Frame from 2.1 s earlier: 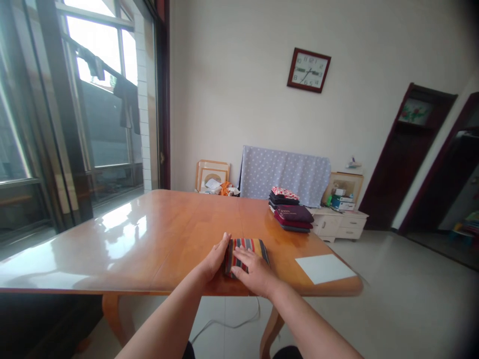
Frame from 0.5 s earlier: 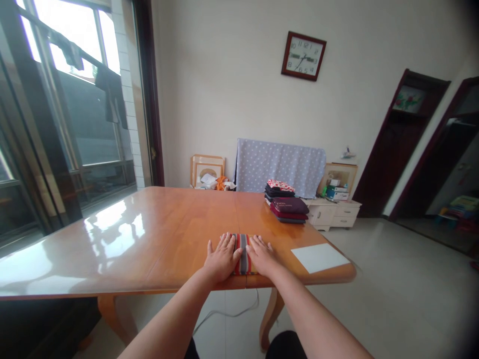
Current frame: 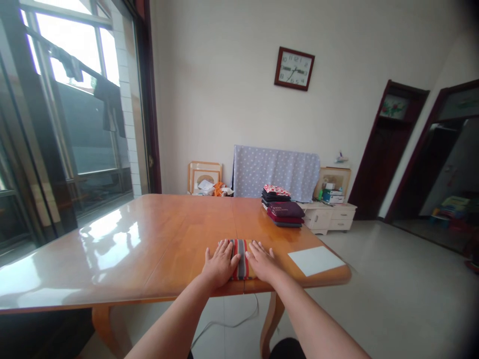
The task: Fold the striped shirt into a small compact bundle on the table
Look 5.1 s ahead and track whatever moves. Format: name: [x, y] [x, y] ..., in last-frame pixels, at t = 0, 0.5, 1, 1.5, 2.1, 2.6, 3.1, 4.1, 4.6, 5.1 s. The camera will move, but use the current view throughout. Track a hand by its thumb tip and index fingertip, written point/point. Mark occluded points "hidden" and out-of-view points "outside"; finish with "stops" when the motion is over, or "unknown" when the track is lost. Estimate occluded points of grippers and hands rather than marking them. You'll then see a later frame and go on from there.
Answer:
left hand: [239, 255]/[234, 244] [239, 255]/[234, 244] [205, 240]/[211, 240] [213, 247]/[213, 239] [223, 257]/[229, 249] [224, 257]/[231, 247] [219, 246]/[221, 239] [235, 249]/[233, 241] [239, 253]/[235, 243] [240, 257]/[233, 244]
right hand: [248, 252]/[249, 243] [248, 256]/[249, 246] [248, 246]/[243, 245] [219, 254]/[228, 252] [232, 246]/[233, 253] [227, 247]/[225, 256] [224, 254]/[222, 247] [242, 241]/[239, 236] [241, 249]/[244, 241] unknown

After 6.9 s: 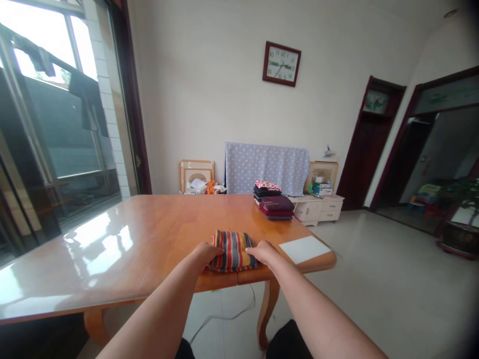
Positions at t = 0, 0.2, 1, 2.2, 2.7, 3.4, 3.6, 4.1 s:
multicolored striped shirt: [233, 251] [233, 251] [235, 253] [244, 262] [251, 247] [249, 248] [249, 248] [245, 249]
right hand: [248, 251]/[254, 254] [248, 254]/[251, 253] [261, 232]/[242, 244] [252, 247]/[245, 242] [259, 238]/[253, 241] [262, 241]/[255, 232] [261, 236]/[254, 232] [273, 228]/[257, 245]

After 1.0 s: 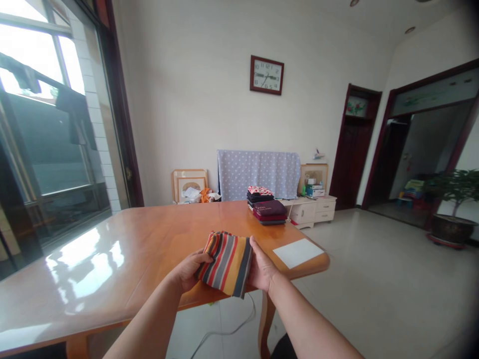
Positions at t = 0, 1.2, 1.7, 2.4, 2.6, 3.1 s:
multicolored striped shirt: [227, 263] [236, 272] [243, 256] [240, 257] stops
left hand: [214, 260]/[218, 253] [229, 257]/[233, 248] [216, 236]/[239, 250] [232, 244]/[233, 236] [232, 241]/[234, 235] [223, 237]/[233, 240]
right hand: [252, 239]/[234, 253] [243, 256]/[237, 250] [251, 246]/[245, 249] [252, 249]/[246, 240] [251, 244]/[245, 240] [263, 234]/[248, 253]

